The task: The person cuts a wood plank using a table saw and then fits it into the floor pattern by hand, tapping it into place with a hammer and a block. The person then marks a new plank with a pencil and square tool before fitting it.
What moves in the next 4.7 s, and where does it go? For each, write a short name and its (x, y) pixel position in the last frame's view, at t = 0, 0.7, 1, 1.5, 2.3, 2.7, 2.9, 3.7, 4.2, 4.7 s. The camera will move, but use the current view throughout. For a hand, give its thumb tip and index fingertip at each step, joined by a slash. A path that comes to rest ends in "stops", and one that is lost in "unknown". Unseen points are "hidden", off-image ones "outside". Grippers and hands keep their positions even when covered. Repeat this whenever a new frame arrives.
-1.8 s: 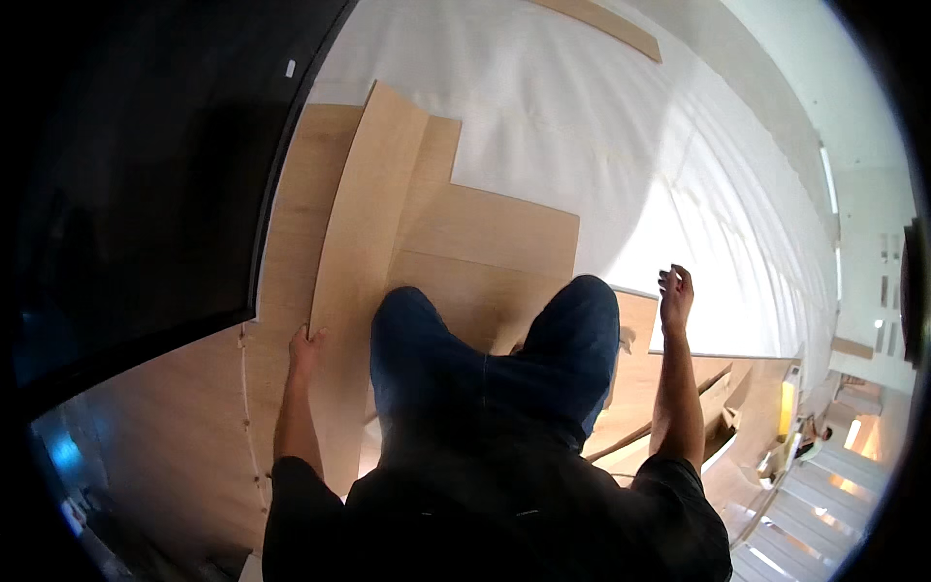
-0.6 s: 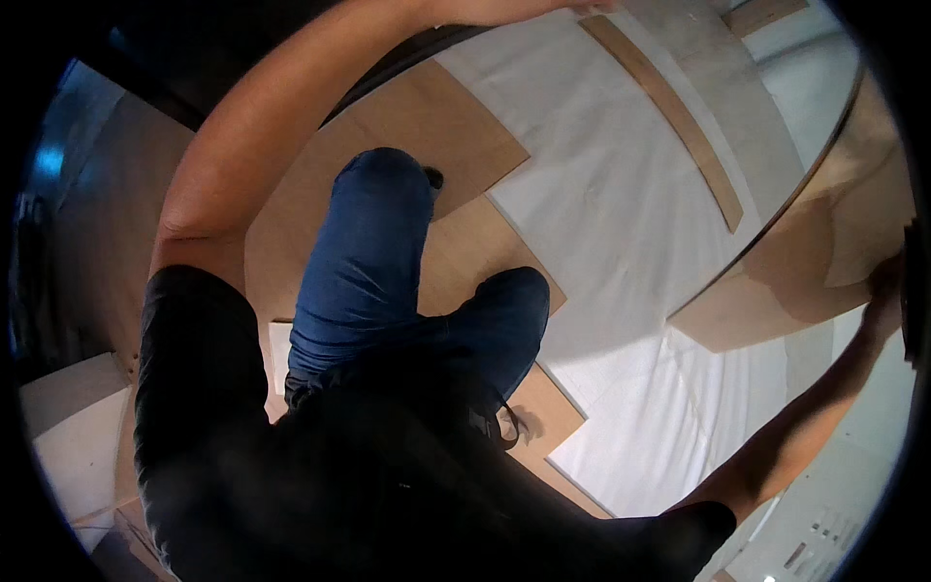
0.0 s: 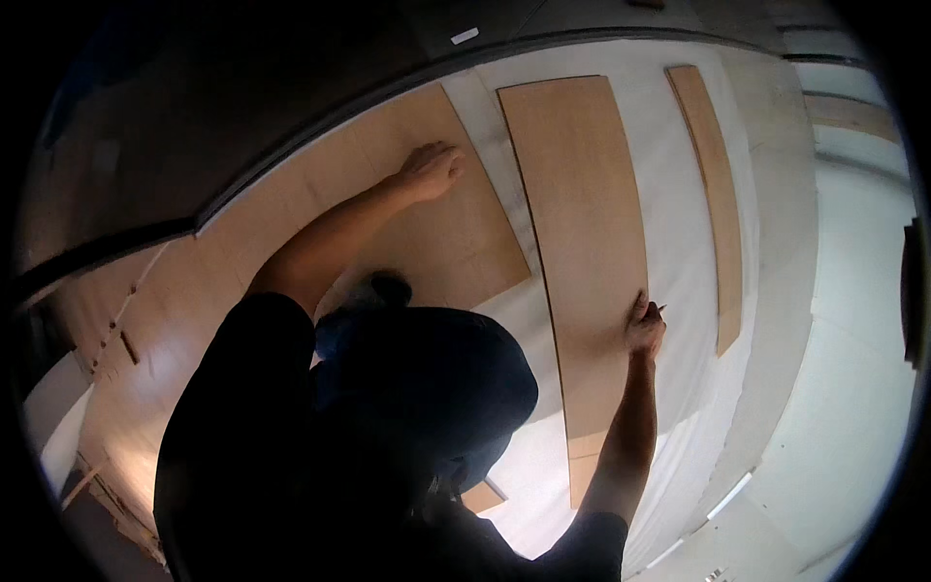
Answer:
wide light wood floor plank: (594, 262) (541, 177) (538, 176) (534, 175) (534, 176) (533, 169) (534, 171) (540, 192) (448, 206) (448, 206)
red pencil: (660, 308) (623, 234) (618, 235) (618, 236) (619, 241) (618, 236) (621, 232) (618, 227) (623, 270) (395, 531)
left hand: (460, 171)/(456, 155) (456, 144)/(463, 123) (463, 147)/(470, 126) (458, 149)/(471, 129) (463, 142)/(472, 123) (461, 144)/(472, 126) (460, 146)/(473, 127) (449, 141)/(464, 124) (441, 130)/(456, 114) (412, 112)/(420, 97)
right hand: (645, 297)/(641, 316) (604, 228)/(609, 247) (601, 230)/(604, 249) (586, 239)/(600, 239) (582, 237)/(598, 237) (572, 239)/(598, 229) (573, 242)/(599, 230) (573, 233)/(591, 228) (584, 269)/(613, 262) (412, 545)/(413, 551)

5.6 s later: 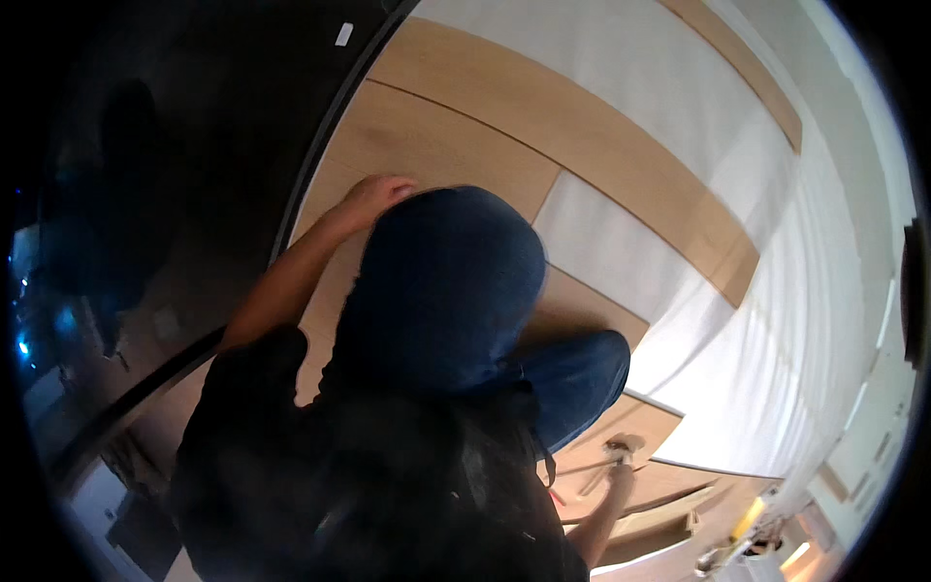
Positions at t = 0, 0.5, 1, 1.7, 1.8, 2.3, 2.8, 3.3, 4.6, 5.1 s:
red pencil: (557, 498) (602, 13) (506, 19) (502, 17) (500, 16) (501, 17) (500, 16) (499, 16) (409, 27) (411, 68)
metal L-shaped try square: (623, 225) (589, 60) (468, 71) (468, 58) (465, 60) (466, 62) (461, 61) (461, 61) (447, 76) (463, 48)
left hand: (412, 186)/(418, 180) (473, 133)/(469, 133) (475, 139)/(468, 141) (476, 139)/(467, 143) (475, 141)/(466, 144) (477, 127)/(470, 127) (483, 45)/(476, 31) (490, 47)/(481, 30) (487, 41)/(485, 31) (500, 56)/(488, 34)
right hand: (617, 461)/(620, 462) (629, 66)/(621, 59) (499, 50)/(500, 38) (493, 38)/(497, 29) (493, 39)/(495, 28) (495, 41)/(499, 29) (493, 42)/(497, 32) (494, 37)/(499, 28) (428, 14)/(428, 29) (404, 71)/(405, 73)

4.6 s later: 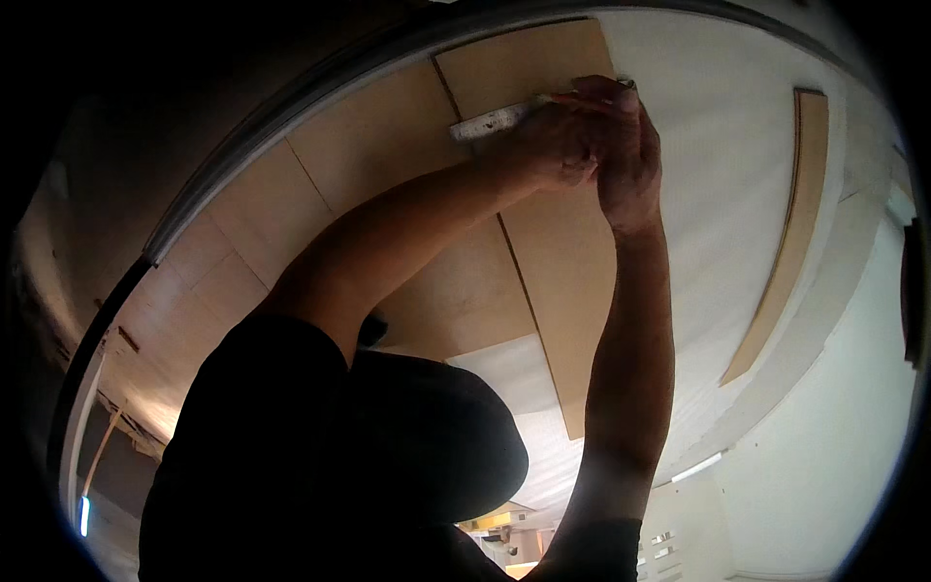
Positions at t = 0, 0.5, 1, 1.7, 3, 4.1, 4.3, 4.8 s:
red pencil: (575, 102) (501, 105) (498, 102) hidden (623, 293) (504, 281) (425, 249) (308, 148)
metal L-shaped try square: (531, 112) (582, 91) (584, 90) (566, 102) (589, 99) (293, 290) (261, 282) (261, 282)
left hand: (620, 164)/(632, 136) (607, 168)/(628, 131) (608, 172)/(631, 135) (622, 160)/(639, 126) (613, 148)/(641, 123) (308, 255)/(304, 233) (290, 209)/(282, 207) (293, 213)/(291, 205)
right hand: (620, 99)/(588, 94) (487, 107)/(486, 100) (488, 108)/(484, 101) (534, 109)/(537, 88) (587, 286)/(624, 278) (500, 286)/(504, 271) (418, 248)/(423, 231) (297, 156)/(308, 139)

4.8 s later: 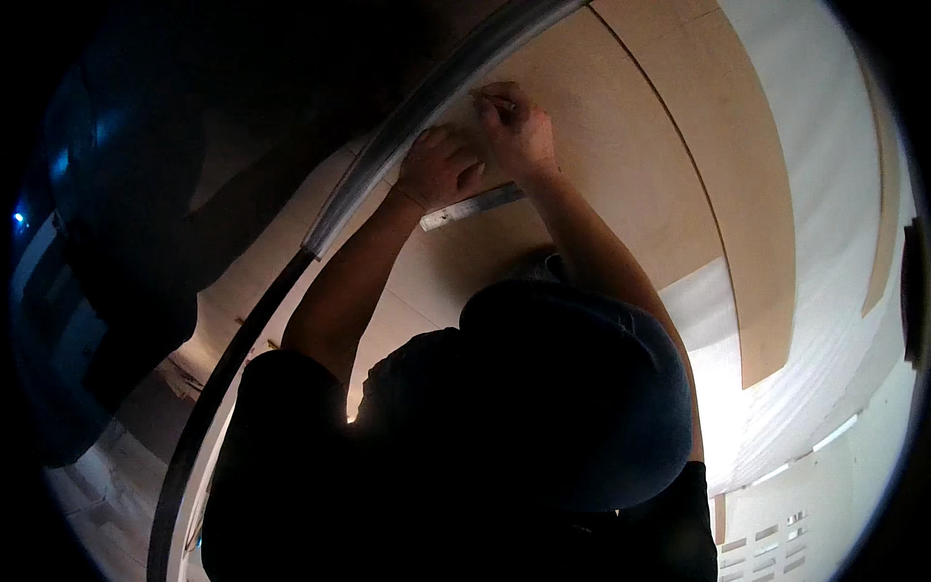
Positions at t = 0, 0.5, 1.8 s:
red pencil: (492, 97) (497, 95) (800, 188)
metal L-shaped try square: (487, 201) (487, 201) (528, 203)
left hand: (480, 166)/(477, 159) (480, 165)/(480, 155) (516, 223)/(504, 185)
right hand: (485, 103)/(487, 92) (491, 101)/(494, 89) (768, 198)/(784, 180)

